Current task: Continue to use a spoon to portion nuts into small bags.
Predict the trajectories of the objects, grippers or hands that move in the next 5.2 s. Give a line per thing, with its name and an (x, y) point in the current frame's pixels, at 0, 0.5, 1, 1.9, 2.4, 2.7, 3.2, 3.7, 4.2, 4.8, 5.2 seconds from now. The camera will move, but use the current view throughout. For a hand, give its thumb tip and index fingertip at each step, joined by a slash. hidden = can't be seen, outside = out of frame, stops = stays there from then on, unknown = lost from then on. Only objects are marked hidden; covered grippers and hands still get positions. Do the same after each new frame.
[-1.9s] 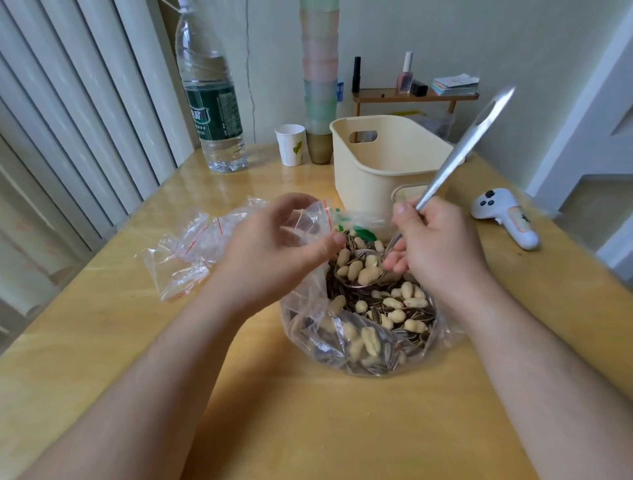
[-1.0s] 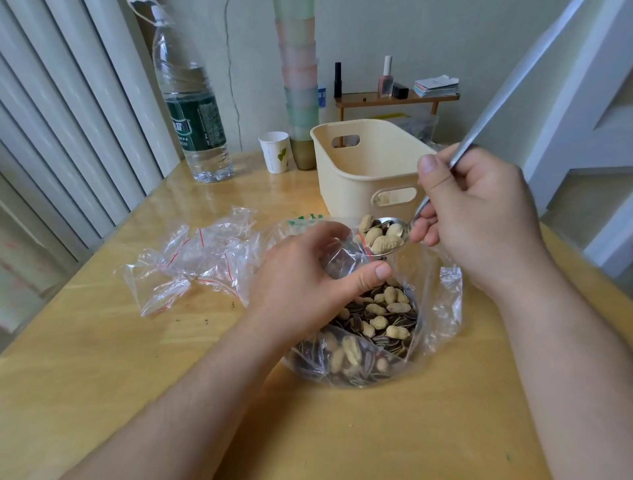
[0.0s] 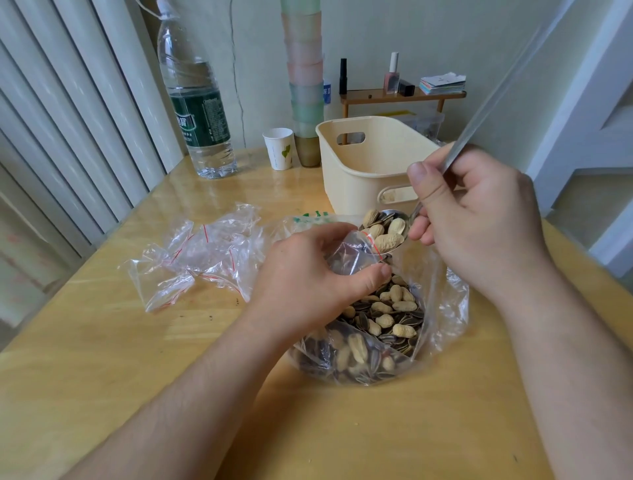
long-handled metal spoon: (451, 158) (438, 164) (434, 161) (436, 168) (468, 157) (465, 160) (496, 158) (389, 198) (377, 199) (417, 192) (498, 159)
small clear zip bag: (348, 259) (345, 254) (341, 248) (346, 247) (372, 229) (373, 236) (348, 227) (291, 216) (311, 230) (311, 229) (340, 247)
left hand: (389, 267)/(352, 224) (389, 264)/(345, 223) (372, 262)/(341, 217) (381, 250)/(346, 209) (406, 233)/(380, 199) (403, 242)/(380, 210) (379, 231)/(343, 196) (317, 223)/(286, 195) (334, 231)/(304, 195) (331, 227)/(302, 216) (375, 255)/(343, 218)
right hand: (420, 161)/(418, 180) (403, 171)/(408, 190) (395, 173)/(403, 190) (398, 176)/(403, 194) (430, 164)/(433, 180) (426, 165)/(429, 182) (449, 145)/(435, 171) (367, 213)/(384, 249) (361, 216)/(377, 251) (391, 195)/(386, 227) (498, 111)/(467, 155)

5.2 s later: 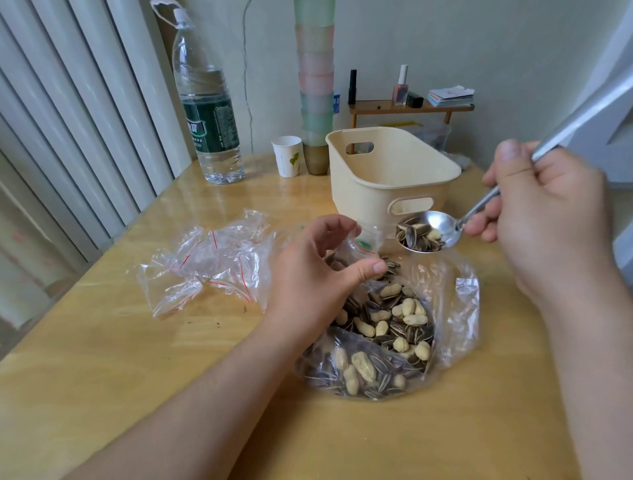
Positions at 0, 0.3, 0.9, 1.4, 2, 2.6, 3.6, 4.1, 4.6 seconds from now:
long-handled metal spoon: (514, 176) (487, 168) (440, 181) (446, 180) (519, 176) (382, 225) (487, 120) (407, 125) (454, 120)
small clear zip bag: (351, 257) (365, 265) (356, 256) (356, 255) (345, 258) (310, 244) (350, 255) (349, 253) (345, 252)
left hand: (386, 267)/(354, 229) (407, 281)/(371, 221) (394, 261)/(348, 205) (392, 258)/(352, 205) (377, 248)/(333, 203) (337, 226)/(287, 192) (384, 260)/(329, 184) (385, 260)/(325, 183) (381, 253)/(318, 180)
right hand: (515, 129)/(483, 171) (457, 157)/(449, 185) (405, 190)/(406, 206) (414, 185)/(409, 204) (479, 168)/(454, 198) (361, 238)/(367, 260) (442, 122)/(433, 163) (383, 139)/(383, 165) (413, 134)/(401, 163)

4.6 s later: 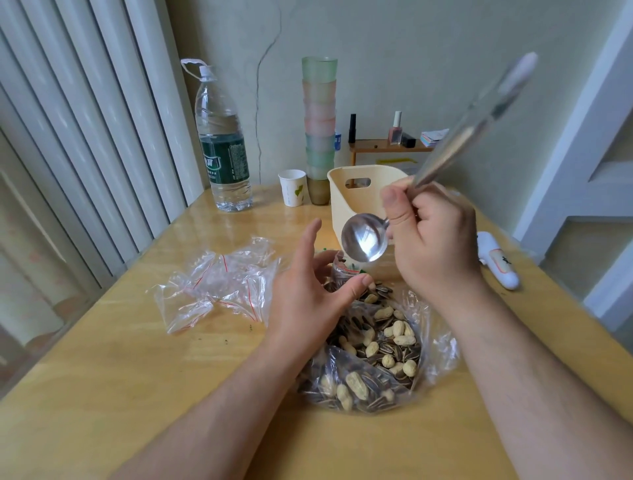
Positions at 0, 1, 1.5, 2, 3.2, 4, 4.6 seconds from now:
long-handled metal spoon: (422, 178) (421, 281) (380, 312) stops
small clear zip bag: (341, 277) (333, 279) (345, 284) (344, 289) (344, 281) stops
left hand: (373, 279)/(319, 215) (318, 248)/(328, 226) (352, 284)/(346, 232) (334, 267)/(336, 220) (351, 266)/(357, 263) (333, 258)/(339, 260) (328, 258)/(335, 266)
right hand: (396, 182)/(388, 204) (433, 228)/(438, 245) (386, 274)/(404, 236) (355, 280)/(358, 269) (365, 264)/(365, 261) (363, 259)/(362, 254) (366, 261)/(366, 261)

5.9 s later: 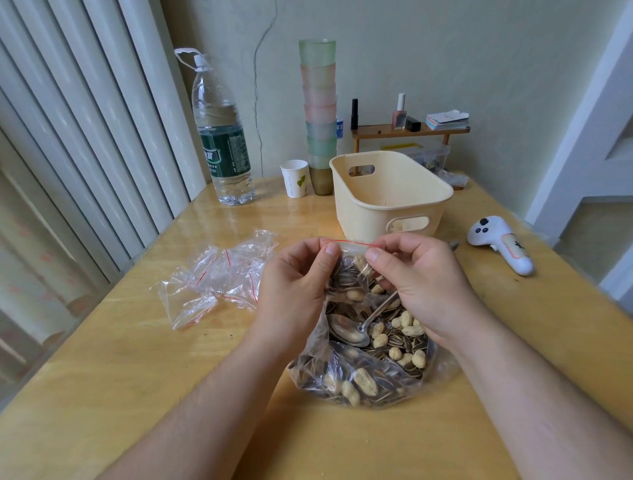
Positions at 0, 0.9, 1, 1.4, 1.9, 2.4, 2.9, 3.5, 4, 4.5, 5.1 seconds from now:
small clear zip bag: (352, 272) (355, 278) (353, 278) (355, 281) (355, 282) (354, 285) (357, 280) stops
left hand: (334, 246)/(344, 256) (342, 251)/(352, 258) (341, 250)/(351, 258) (346, 253)/(356, 259) (347, 252)/(363, 258) (346, 256)/(359, 265) (346, 252)/(360, 259) (340, 255)/(344, 261) (342, 251)/(350, 260) (336, 255)/(338, 258) (354, 256)/(351, 240)
right hand: (364, 251)/(364, 254) (362, 254)/(364, 256) (360, 255)/(361, 252) (363, 255)/(362, 253) (359, 256)/(362, 258) (352, 257)/(352, 258) (361, 253)/(360, 254) (364, 256)/(372, 258) (378, 254)/(382, 258) (364, 255)/(357, 253) (369, 243)/(362, 245)

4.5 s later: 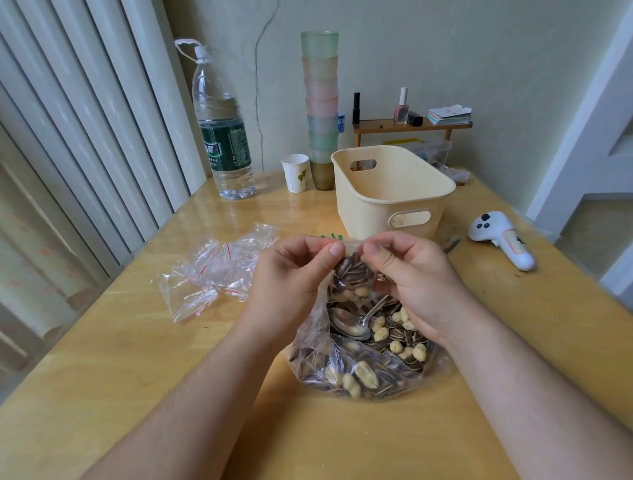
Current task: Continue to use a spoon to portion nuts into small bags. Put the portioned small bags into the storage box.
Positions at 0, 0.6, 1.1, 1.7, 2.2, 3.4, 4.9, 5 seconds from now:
small clear zip bag: (352, 272) (357, 271) (394, 155) (393, 193) hidden hidden hidden hidden
small clear zip bag: hidden hidden hidden hidden (250, 260) (349, 237) (349, 270) (348, 272)
left hand: (338, 248)/(340, 251) (356, 250)/(353, 234) (348, 200)/(356, 196) (371, 209)/(377, 189) (248, 250)/(255, 250) (351, 234)/(352, 207) (381, 303)/(356, 229) (385, 299)/(358, 234)
right hand: (366, 248)/(358, 246) (371, 237)/(363, 238) (408, 137)/(403, 141) (400, 148)/(389, 147) (343, 276)/(335, 277) (350, 245)/(354, 221) (365, 265)/(361, 240) (366, 264)/(365, 236)

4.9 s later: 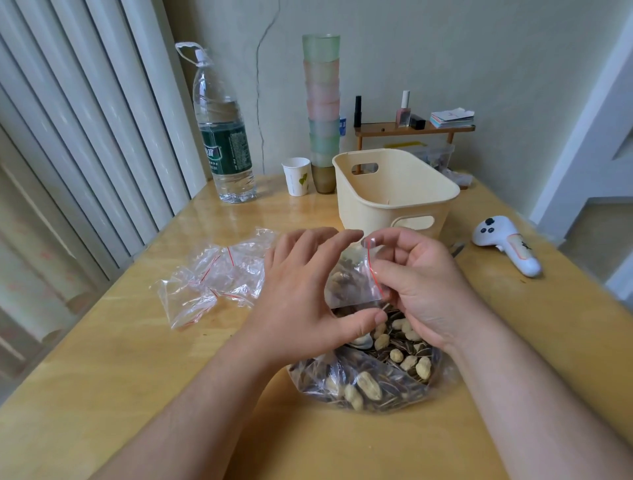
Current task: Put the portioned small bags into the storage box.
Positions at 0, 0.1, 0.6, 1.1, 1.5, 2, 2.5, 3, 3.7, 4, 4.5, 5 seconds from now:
long-handled metal spoon: (455, 249) (455, 249) (455, 249) (455, 249) (445, 249) (433, 249) (421, 268) (405, 261) (449, 226) (440, 207) (454, 152) (442, 178)
small clear zip bag: (351, 277) (350, 278) (347, 281) (356, 284) (359, 288) (329, 267) (344, 283) (337, 277) (326, 270) (337, 273) (347, 273) (354, 276)
left hand: (384, 311)/(358, 234) (388, 308)/(360, 239) (389, 305)/(362, 252) (389, 292)/(361, 255) (396, 302)/(367, 260) (363, 275)/(336, 241) (381, 298)/(349, 252) (366, 282)/(335, 248) (366, 282)/(329, 233) (376, 294)/(344, 237) (389, 297)/(354, 243) (392, 294)/(357, 248)
right hand: (367, 271)/(363, 246) (368, 270)/(367, 241) (368, 273)/(370, 247) (389, 295)/(418, 320) (378, 295)/(394, 293) (395, 264)/(400, 266) (413, 273)/(412, 273) (396, 279)/(412, 296) (423, 232)/(424, 252) (413, 212)/(413, 222) (428, 159)/(432, 179) (415, 187)/(417, 199)

